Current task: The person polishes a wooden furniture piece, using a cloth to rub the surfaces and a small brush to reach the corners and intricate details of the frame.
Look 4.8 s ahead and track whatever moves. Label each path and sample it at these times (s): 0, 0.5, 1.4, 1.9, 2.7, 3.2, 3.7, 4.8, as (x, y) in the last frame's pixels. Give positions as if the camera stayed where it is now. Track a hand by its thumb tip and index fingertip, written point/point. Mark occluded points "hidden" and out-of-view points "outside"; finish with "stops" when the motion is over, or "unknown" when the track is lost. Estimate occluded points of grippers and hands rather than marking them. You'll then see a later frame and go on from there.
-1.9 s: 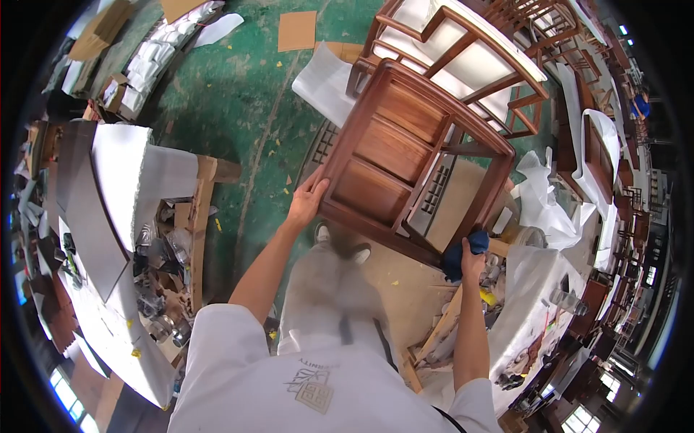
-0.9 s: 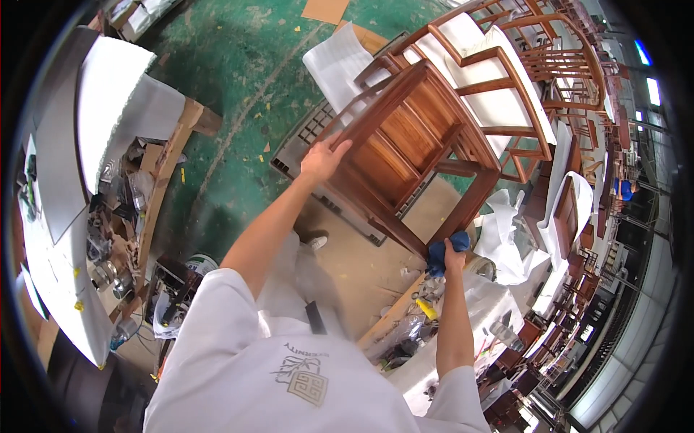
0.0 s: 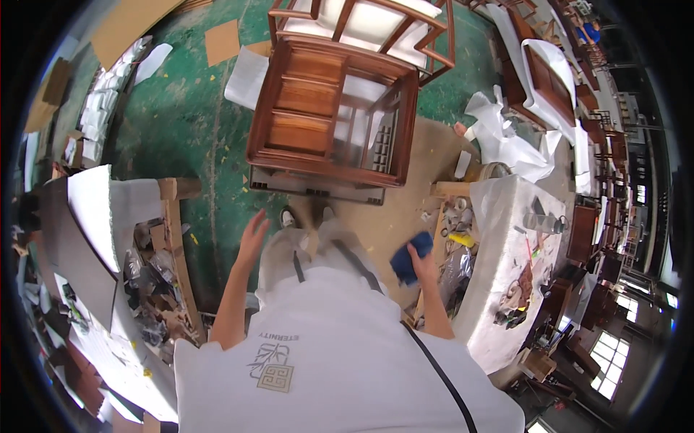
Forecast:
blue cloth: (410, 258) (271, 247) (138, 357) (117, 355) stops
brown-stained rag: hidden hidden hidden hidden (239, 353) (239, 353) (239, 353) (175, 362)
left hand: (267, 223)/(263, 212) (271, 264)/(266, 254) (128, 371)/(129, 370) (116, 358)/(117, 364) (218, 356)/(225, 362) (252, 356)/(256, 354) (240, 360)/(242, 356) (188, 361)/(184, 369)
right hand: (408, 247)/(418, 247) (321, 229)/(308, 232) (150, 296)/(153, 291) (90, 324)/(92, 323) (158, 356)/(159, 353) (207, 342)/(209, 339) (235, 342)/(232, 344) (170, 377)/(173, 365)

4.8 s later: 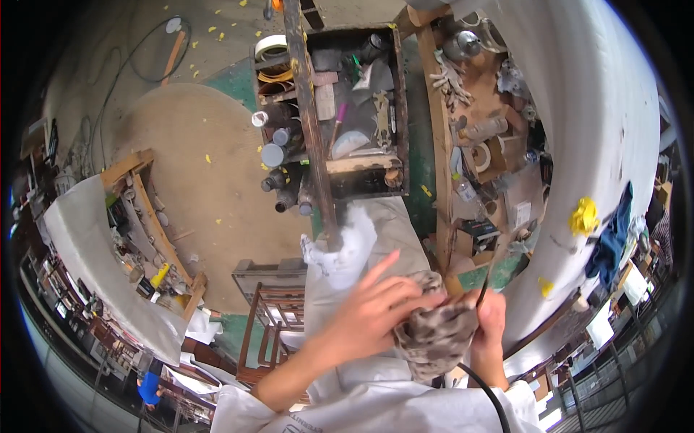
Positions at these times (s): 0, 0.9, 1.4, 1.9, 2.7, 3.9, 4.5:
brown-stained rag: (434, 330) (361, 333) (333, 339) (328, 338) (292, 319) (233, 376) (228, 389)
thin black brush: (485, 284) hidden hidden hidden (405, 297) hidden (209, 421)
left hand: (398, 323)/(431, 291) (354, 350)/(351, 316) (335, 357)/(336, 343) (317, 346)/(317, 329) (276, 376)/(263, 349) (244, 425)/(242, 416) (236, 431)/(239, 429)
right hand: (486, 307)/(453, 312) (418, 310)/(412, 301) (388, 188)/(387, 181) (389, 189)/(388, 182) (456, 301)/(437, 292) (222, 419)/(227, 413) (195, 416)/(201, 419)

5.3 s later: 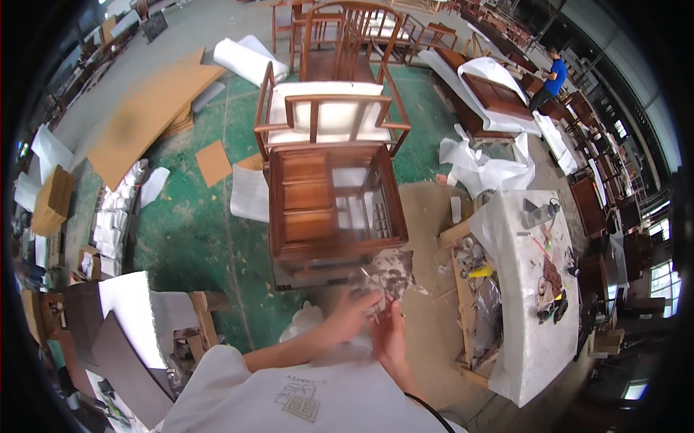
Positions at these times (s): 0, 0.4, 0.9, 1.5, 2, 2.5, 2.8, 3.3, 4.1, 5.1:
brown-stained rag: (383, 278) (320, 233) (400, 274) (370, 264) (327, 225) (376, 226) (380, 231) stops
thin black brush: (404, 300) (389, 285) (423, 244) (437, 230) (457, 241) (472, 193) (444, 158) (410, 142) (400, 134) (400, 134)
left hand: (377, 297)/(380, 291) (318, 240)/(316, 235) (400, 278)/(390, 256) (376, 262)/(366, 254) (329, 220)/(321, 215) (380, 226)/(367, 219) (384, 231)/(370, 226) (390, 229)/(375, 226) stops
right hand: (396, 306)/(384, 297) (412, 293)/(401, 288) (419, 235)/(404, 234) (434, 224)/(426, 223) (445, 233)/(440, 233) (460, 192)/(457, 192) (433, 163)/(431, 161) (405, 144)/(402, 145) (393, 139)/(391, 140) (392, 142)/(391, 141)

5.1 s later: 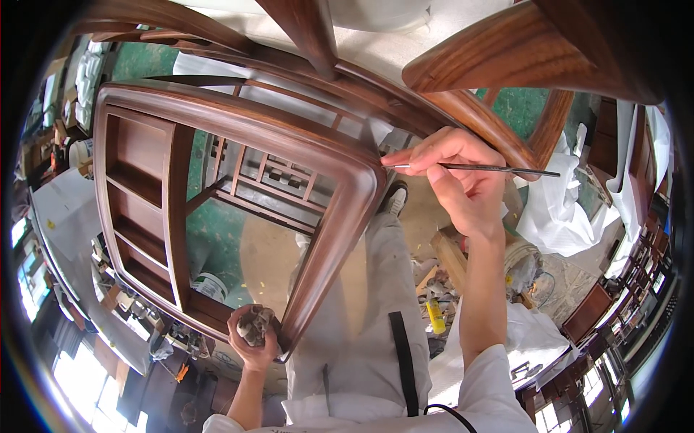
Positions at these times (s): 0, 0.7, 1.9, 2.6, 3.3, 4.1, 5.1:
thin black brush: (473, 168) (471, 168) (472, 169) (473, 170) (476, 176) (472, 182) (472, 182)

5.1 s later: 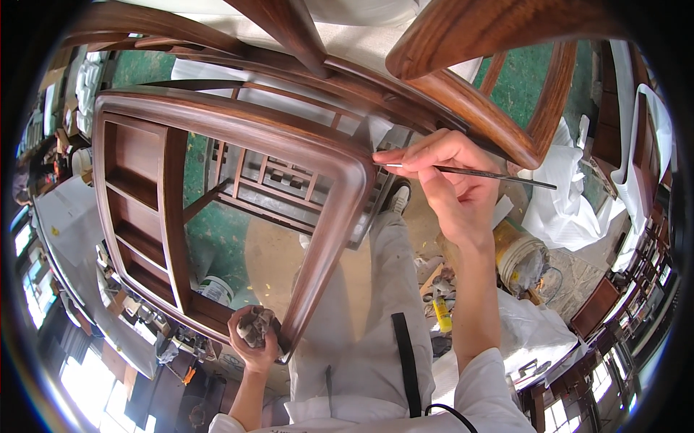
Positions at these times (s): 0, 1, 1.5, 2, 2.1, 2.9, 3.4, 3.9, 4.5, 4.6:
thin black brush: (468, 172) (469, 174) (469, 174) (465, 190) (465, 194) stops
right hand: (417, 163)/(413, 170) (418, 165)/(414, 170) (418, 169)/(415, 172) (421, 178)/(417, 179) (420, 181)/(416, 180) (413, 181)/(412, 181) stops

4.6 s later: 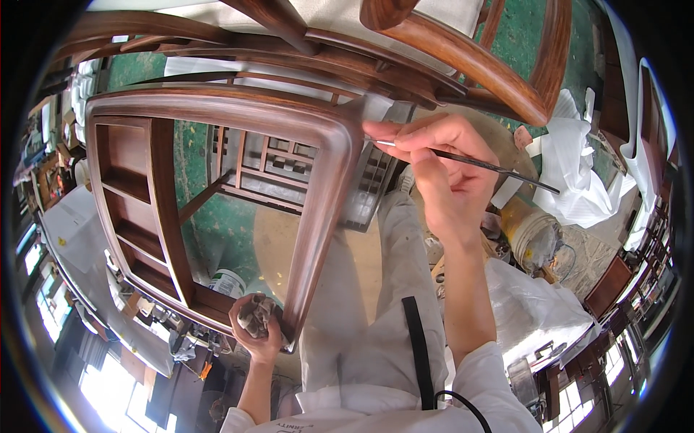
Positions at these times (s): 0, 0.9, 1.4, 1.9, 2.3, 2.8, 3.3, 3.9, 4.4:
thin black brush: (465, 159) (469, 189) (455, 210) (453, 201) stops
right hand: (410, 147)/(404, 145) (432, 170)/(422, 168) (424, 185)/(412, 176) (427, 179)/(410, 162) (430, 171)/(413, 155) (429, 171)/(412, 152) (425, 174)/(410, 155) (429, 171)/(414, 155) (426, 167)/(415, 154)

